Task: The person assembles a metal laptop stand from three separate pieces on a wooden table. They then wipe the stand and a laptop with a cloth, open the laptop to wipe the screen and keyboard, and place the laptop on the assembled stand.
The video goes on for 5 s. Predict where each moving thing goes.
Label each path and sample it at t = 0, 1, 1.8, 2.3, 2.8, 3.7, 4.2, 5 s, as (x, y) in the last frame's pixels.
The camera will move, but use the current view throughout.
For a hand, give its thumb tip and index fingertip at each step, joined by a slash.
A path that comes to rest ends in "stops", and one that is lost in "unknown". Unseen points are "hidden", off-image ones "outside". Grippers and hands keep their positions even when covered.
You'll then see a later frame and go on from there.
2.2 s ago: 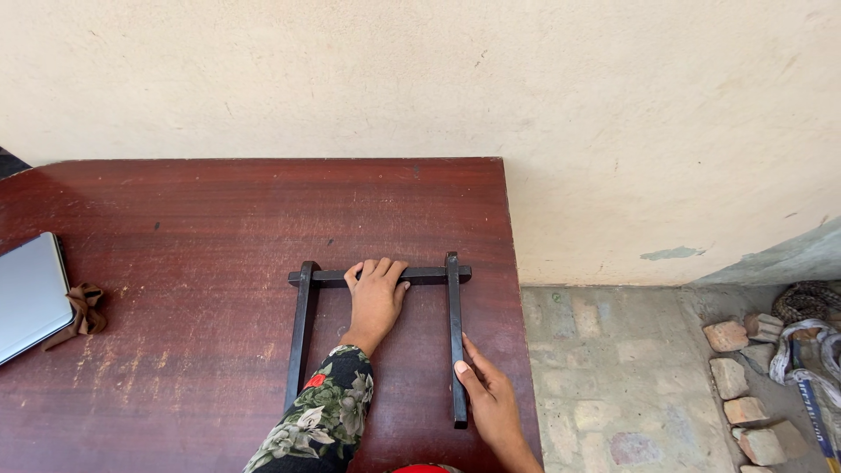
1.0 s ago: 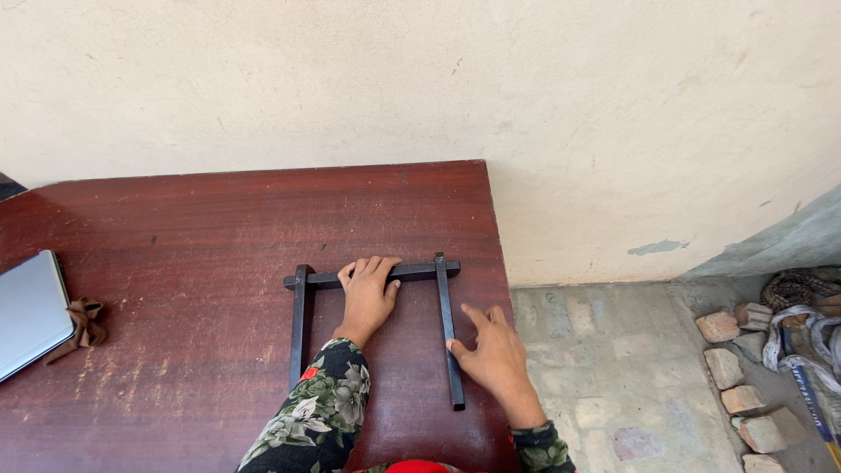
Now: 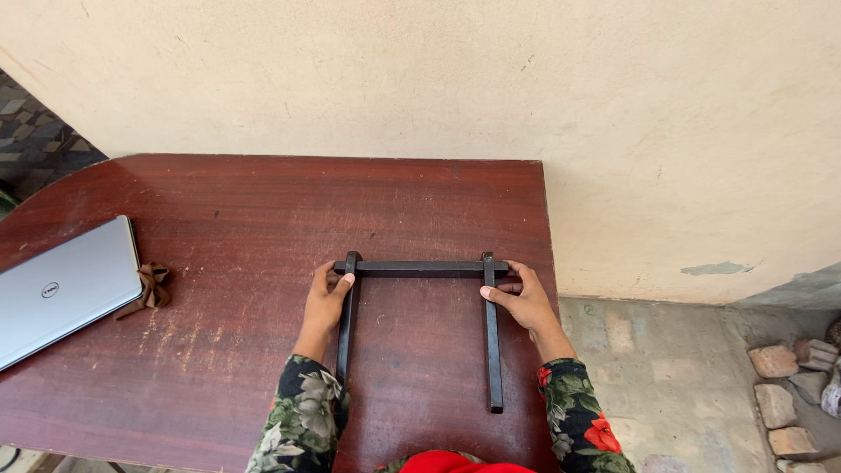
black metal laptop stand: (420, 269) (418, 265) (380, 281) (383, 279) (387, 278) (417, 253) (429, 215) (444, 184)
left hand: (350, 276)/(335, 263) (344, 279)/(342, 256) (364, 290)/(373, 294) (277, 335)/(287, 327) (303, 316)/(278, 288) (357, 327)/(335, 296) (375, 301)/(354, 272) (394, 259)/(380, 245)
right hand: (483, 291)/(506, 262) (501, 279)/(503, 253) (350, 243)/(338, 222) (290, 298)/(285, 285) (433, 260)/(437, 243) (461, 351)/(483, 326) (481, 306)/(489, 292) (496, 265)/(504, 251)

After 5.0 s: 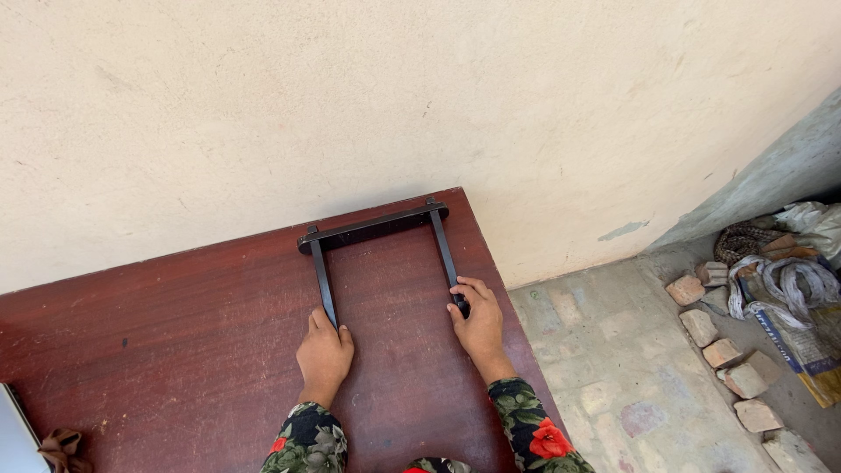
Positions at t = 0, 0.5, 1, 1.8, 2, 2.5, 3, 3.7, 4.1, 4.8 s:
silver Dell laptop: (13, 439) (13, 439) (13, 439) (13, 439) (13, 439) (13, 439) (13, 439) (13, 439) (13, 439) outside
brown cloth: (63, 451) (63, 451) (63, 451) (63, 451) (63, 451) (63, 451) (63, 451) (63, 451) outside (108, 394)
left hand: (343, 327)/(324, 317) (341, 328)/(319, 310) (343, 355)/(327, 323) (338, 357)/(327, 334) (338, 357)/(326, 334) (346, 402)/(310, 373) outside outside outside outside
right hand: (450, 308)/(454, 292) (448, 310)/(453, 295) (448, 317)/(465, 303) (452, 322)/(466, 305) (453, 322)/(466, 306) (456, 336)/(488, 302) outside outside outside/(49, 464) (103, 394)/(87, 382)

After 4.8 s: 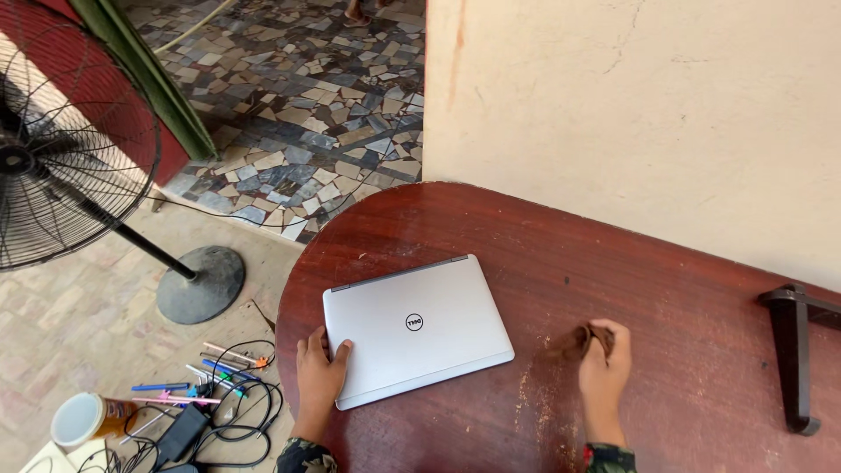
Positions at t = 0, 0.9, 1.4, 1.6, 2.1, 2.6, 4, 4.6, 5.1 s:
silver Dell laptop: (415, 327) (440, 348) (439, 351) (436, 349) (434, 348) (433, 352) (434, 355) (431, 355) (433, 348)
brown cloth: (586, 340) (529, 378) (421, 321) (495, 302) (412, 338) (370, 314) hidden (510, 329) (376, 345)
left hand: (347, 345)/(322, 330) (380, 336)/(356, 312) (358, 324)/(358, 310) (357, 327)/(357, 312) (346, 320)/(355, 315) (349, 322)/(354, 309) (347, 325)/(353, 309) (348, 330)/(351, 314) (347, 325)/(347, 307)
right hand: (597, 342)/(596, 326) (519, 382)/(534, 371) (384, 349)/(414, 313) (455, 298)/(508, 279) (424, 328)/(432, 312) (371, 312)/(395, 284) (342, 344)/(360, 314) (512, 336)/(528, 307) (331, 387)/(362, 348)

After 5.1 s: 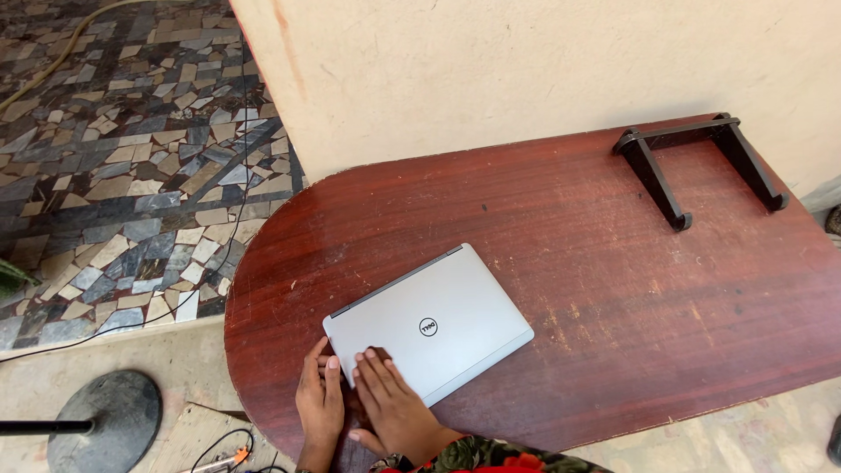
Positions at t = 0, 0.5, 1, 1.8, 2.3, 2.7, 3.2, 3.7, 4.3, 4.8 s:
brown cloth: (374, 359) (426, 340) (474, 322) (444, 273) (410, 379) (493, 327) (525, 326) (532, 301) (529, 311) (525, 279)
left hand: (332, 358)/(319, 342) (319, 358)/(296, 341) (323, 357)/(297, 339) (325, 359)/(307, 339) (335, 362)/(314, 345) (373, 408)/(341, 396) (361, 404)/(353, 409) (343, 416)/(334, 389) (375, 383)/(323, 365) (410, 401)/(324, 374)
right hand: (354, 424)/(361, 370) (323, 354)/(324, 310) (463, 333)/(481, 296) (427, 278)/(457, 248) (394, 405)/(401, 352) (491, 337)/(500, 300) (516, 328)/(516, 314) (524, 295)/(520, 290) (519, 303)/(521, 302) (512, 276)/(506, 259)

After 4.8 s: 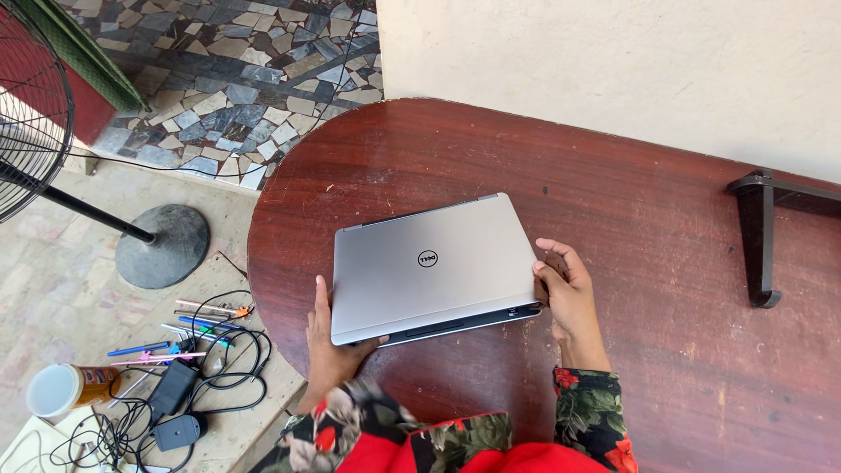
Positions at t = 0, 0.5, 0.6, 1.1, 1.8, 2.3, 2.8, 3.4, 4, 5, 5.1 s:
silver Dell laptop: (431, 272) (430, 273) (430, 271) (428, 249) (422, 241) (424, 244) (421, 246) (419, 237) stops
brown cloth: (551, 275) (550, 266) (553, 259) (547, 187) (531, 170) (473, 144) (400, 172) (324, 213) (322, 199) (391, 245) (426, 239)
left hand: (383, 341)/(314, 280) (385, 342)/(332, 280) (386, 339)/(337, 290) (387, 341)/(337, 281) (300, 221)/(282, 195) (300, 162)/(334, 161) (305, 157)/(325, 172) (308, 165)/(338, 174) (303, 169)/(326, 189) stops
right hand: (538, 266)/(539, 246) (547, 248)/(535, 246) (551, 237)/(538, 236) (558, 166)/(546, 161) (562, 150)/(535, 155) (429, 151)/(492, 141) (385, 198)/(411, 161) (299, 251)/(323, 211) (321, 221)/(325, 199) (404, 258)/(389, 238) (436, 254)/(424, 231)

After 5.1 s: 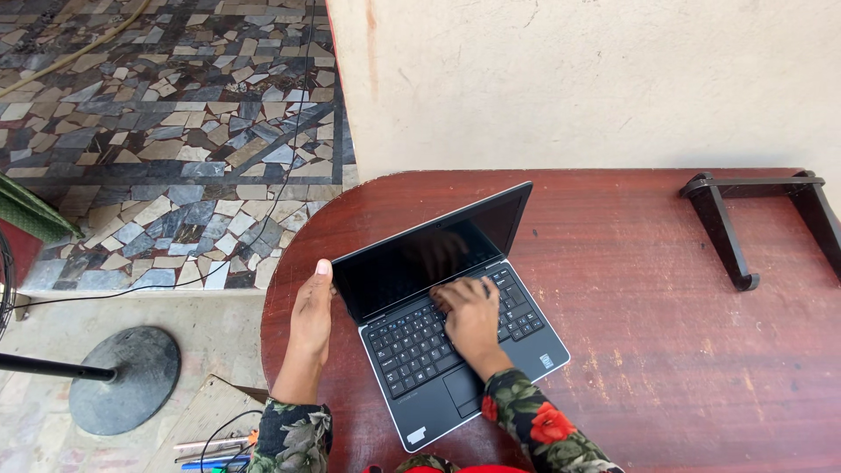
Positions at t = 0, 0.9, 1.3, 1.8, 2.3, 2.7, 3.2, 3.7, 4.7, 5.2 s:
silver Dell laptop: (439, 300) (429, 305) (432, 308) (440, 304) (439, 296) (454, 292) (451, 304) (449, 297) (438, 307) (444, 302)
brown cloth: (444, 300) (516, 308) (485, 333) (508, 348) (474, 385) (383, 371) (513, 260) (366, 297) (489, 237) (397, 263)
left hand: (323, 265)/(347, 280) (310, 259)/(329, 282) (308, 264)/(337, 267) (307, 262)/(331, 263) (306, 263)/(319, 258) (336, 255)/(350, 251) (345, 252)/(358, 247) stops
right hand: (457, 311)/(441, 292) (479, 353)/(510, 316) (432, 368)/(447, 336) (499, 380)/(501, 364) (481, 393)/(479, 383) (389, 364)/(387, 356) (523, 273)/(524, 251) (373, 315)/(378, 290) (484, 231)/(501, 224) (344, 316)/(372, 257)

